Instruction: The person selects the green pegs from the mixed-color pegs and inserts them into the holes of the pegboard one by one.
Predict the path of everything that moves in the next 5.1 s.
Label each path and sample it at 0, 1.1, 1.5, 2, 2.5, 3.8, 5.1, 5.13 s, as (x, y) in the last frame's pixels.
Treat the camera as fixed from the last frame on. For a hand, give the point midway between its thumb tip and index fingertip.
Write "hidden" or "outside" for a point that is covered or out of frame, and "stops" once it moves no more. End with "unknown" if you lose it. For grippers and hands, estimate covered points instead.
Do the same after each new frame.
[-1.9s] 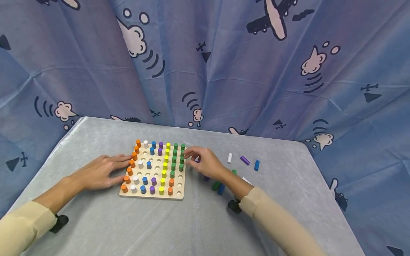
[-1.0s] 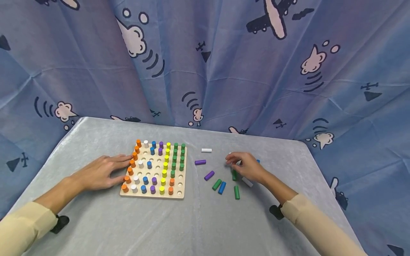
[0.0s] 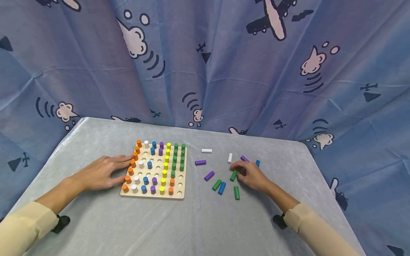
green peg: (234, 176) (226, 170) (219, 169) (203, 165) (188, 170) (181, 174) stops
right hand: (239, 172) (234, 167) (225, 164) (208, 160) (195, 165) (188, 169) (238, 181) (239, 182)

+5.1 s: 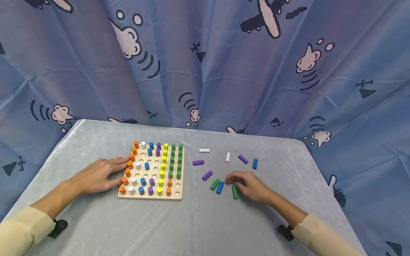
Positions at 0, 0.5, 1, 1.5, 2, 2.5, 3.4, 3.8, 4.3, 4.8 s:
green peg: (235, 192) (236, 192) (233, 191) (231, 189) (228, 185) (225, 185) (202, 185) (187, 184) (179, 182) (177, 183)
right hand: (236, 181) (239, 187) (238, 187) (238, 186) (236, 182) (230, 182) (207, 179) (191, 180) (184, 179) (182, 180)

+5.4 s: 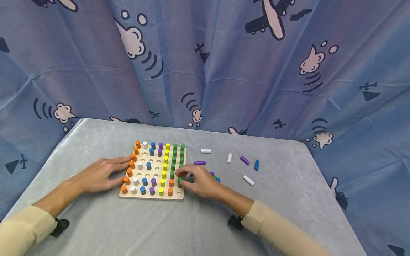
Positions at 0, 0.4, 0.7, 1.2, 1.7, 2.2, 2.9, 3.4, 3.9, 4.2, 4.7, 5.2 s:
green peg: (215, 178) (215, 178) (215, 178) (215, 178) (213, 182) (215, 181) (211, 182) (209, 183) (205, 182) (204, 181) (195, 184) (185, 186)
right hand: (184, 179) (191, 177) (206, 171) (219, 173) (219, 175) (221, 177) (218, 178) (217, 178) (210, 177) (207, 178) (198, 182) (190, 185)

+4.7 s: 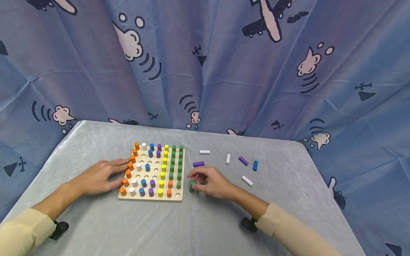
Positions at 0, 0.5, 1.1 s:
green peg: (193, 186) (184, 189) (178, 192)
right hand: (197, 183) (189, 186) (183, 188)

